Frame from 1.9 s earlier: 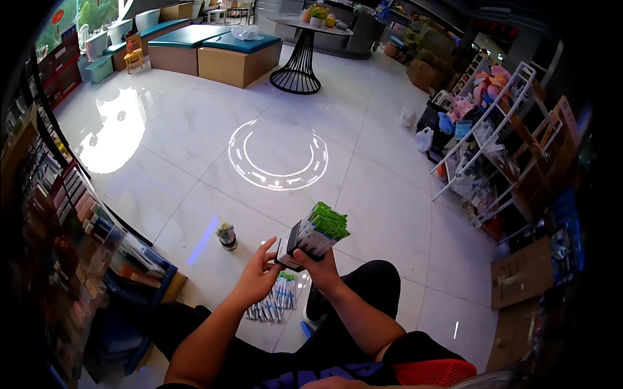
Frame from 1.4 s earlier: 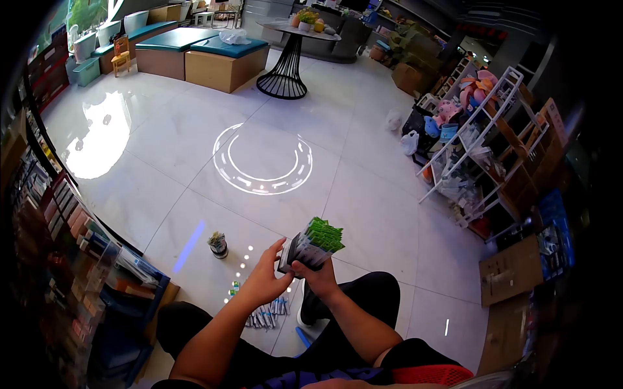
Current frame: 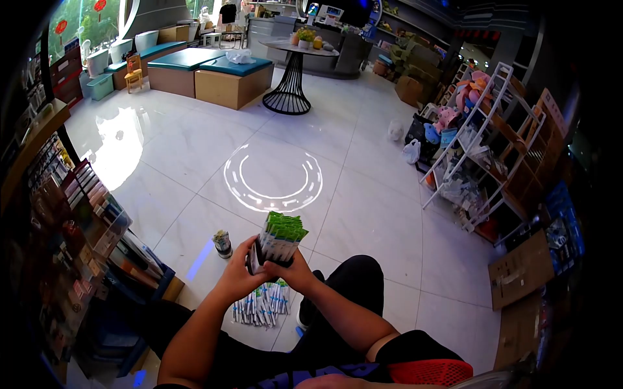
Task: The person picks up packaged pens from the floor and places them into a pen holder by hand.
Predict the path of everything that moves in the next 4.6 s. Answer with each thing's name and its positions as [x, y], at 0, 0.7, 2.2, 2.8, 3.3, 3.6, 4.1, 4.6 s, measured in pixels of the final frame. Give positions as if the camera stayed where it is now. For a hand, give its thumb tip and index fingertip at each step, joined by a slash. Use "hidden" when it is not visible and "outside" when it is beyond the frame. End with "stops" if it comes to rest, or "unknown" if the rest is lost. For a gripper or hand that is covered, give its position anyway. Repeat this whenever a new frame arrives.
black mesh pen holder with packaged pens: [267, 255] [285, 244] [266, 277] [267, 276] [267, 277] [267, 282] [266, 284] [267, 272]
left hand: [274, 274]/[256, 239] [269, 269]/[261, 241] [274, 267]/[255, 235] [268, 266]/[256, 239] [271, 269]/[249, 233] [271, 268]/[244, 228] [244, 254]/[240, 227] [260, 255]/[255, 245]
right hand: [266, 264]/[269, 242] [295, 244]/[292, 233] [259, 295]/[264, 264] [262, 295]/[269, 269] [261, 295]/[267, 270] [260, 294]/[265, 270] [259, 284]/[267, 262] [262, 264]/[266, 248]

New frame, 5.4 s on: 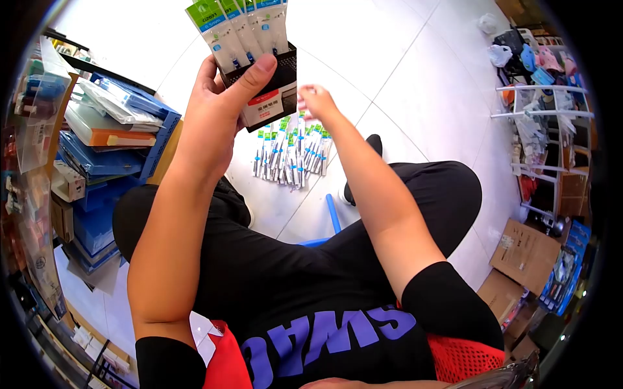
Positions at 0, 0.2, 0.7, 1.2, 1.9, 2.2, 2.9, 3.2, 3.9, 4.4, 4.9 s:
black mesh pen holder with packaged pens: [265, 89] [263, 84] [269, 69] [265, 62] [279, 80] [287, 125] [305, 127] [306, 127] [311, 112] [318, 96] [318, 94]
packaged pen with green top: hidden hidden hidden hidden [312, 85] [322, 73] [363, 30] [377, 31] [401, 18] [342, 26] hidden
packaged pen with green top: hidden hidden hidden hidden [299, 93] [329, 23] [343, 12] [337, 8] [320, 5] outside outside
left hand: [268, 57]/[250, 53] [267, 55]/[245, 55] [271, 43]/[252, 50] [271, 38]/[252, 45] [289, 56]/[269, 51] [292, 92]/[289, 76] [316, 107]/[304, 77] [320, 104]/[300, 71] [323, 82]/[298, 71] [335, 69]/[305, 56] [327, 66]/[307, 57]
right hand: [297, 88]/[300, 89] [292, 141]/[299, 139] [276, 146]/[293, 139] [285, 142]/[291, 139] [304, 88]/[302, 87] [315, 46]/[306, 41] [342, 50]/[327, 49] [365, 39]/[355, 37] [415, 17]/[403, 5] [352, 41]/outside outside/[352, 6]

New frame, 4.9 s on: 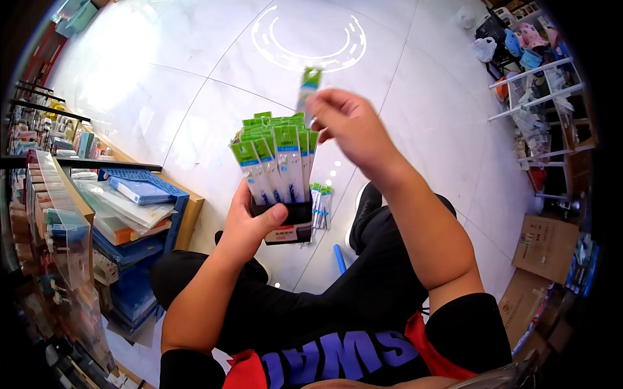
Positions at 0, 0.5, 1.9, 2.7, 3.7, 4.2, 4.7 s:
black mesh pen holder with packaged pens: [285, 220] [285, 207] [279, 231] [283, 234] [268, 232] stops
packaged pen with green top: [308, 97] [318, 118] [349, 105] [272, 188] hidden hidden hidden
left hand: [284, 206]/[275, 172] [285, 184]/[274, 169] [269, 214]/[264, 183] [287, 218]/[270, 189] [258, 214]/[252, 189] stops
right hand: [312, 101]/[304, 109] [336, 100]/[334, 87] [368, 83]/[351, 72] [282, 204]/[281, 128] unknown

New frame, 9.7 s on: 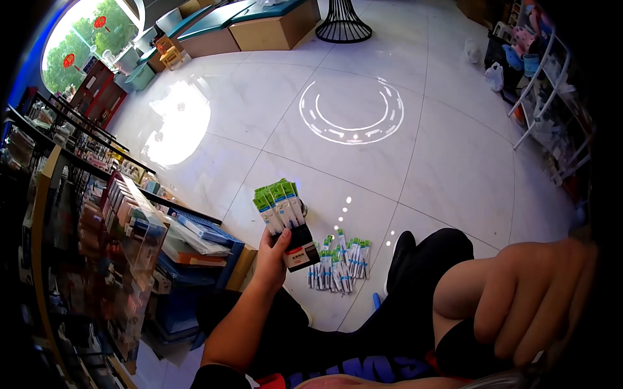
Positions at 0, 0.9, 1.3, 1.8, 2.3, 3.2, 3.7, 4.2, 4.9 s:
black mesh pen holder with packaged pens: [298, 248] [281, 232] [286, 230] [303, 224] [307, 225] [303, 226] [296, 238] [303, 268] [316, 256]
packaged pen with green top: hidden hidden hidden hidden hidden [369, 252] [358, 233] [306, 177] [361, 162]
left hand: [287, 229]/[289, 219] [264, 201]/[266, 195] [273, 201]/[275, 197] [299, 207]/[296, 208] [306, 207]/[301, 208] [303, 210]/[296, 209] [296, 225]/[291, 213] [299, 251]/[311, 231] [317, 239]/[311, 226]

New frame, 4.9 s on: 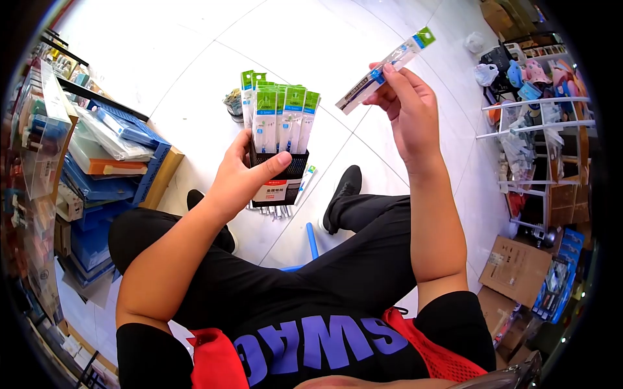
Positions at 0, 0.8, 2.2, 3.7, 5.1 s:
black mesh pen holder with packaged pens: [277, 177] [291, 197] [290, 193] [286, 193] [294, 211]
packaged pen with green top: [384, 72] [298, 140] hidden hidden hidden
packaged pen with green top: [259, 80] [289, 93] [327, 124] [301, 131] hidden
packaged pen with green top: [247, 97] [276, 98] [288, 120] [351, 111] hidden
packaged pen with green top: hidden hidden [271, 104] [262, 109] [319, 155]
left hand: [288, 154]/[273, 134] [303, 187]/[288, 144] [294, 170]/[284, 143] [291, 167]/[279, 143] [308, 197]/[294, 167]
right hand: [384, 69]/[371, 66] [347, 89]/[335, 69] [356, 94]/[357, 83] [381, 79]/[378, 72] [333, 127]/[325, 115]

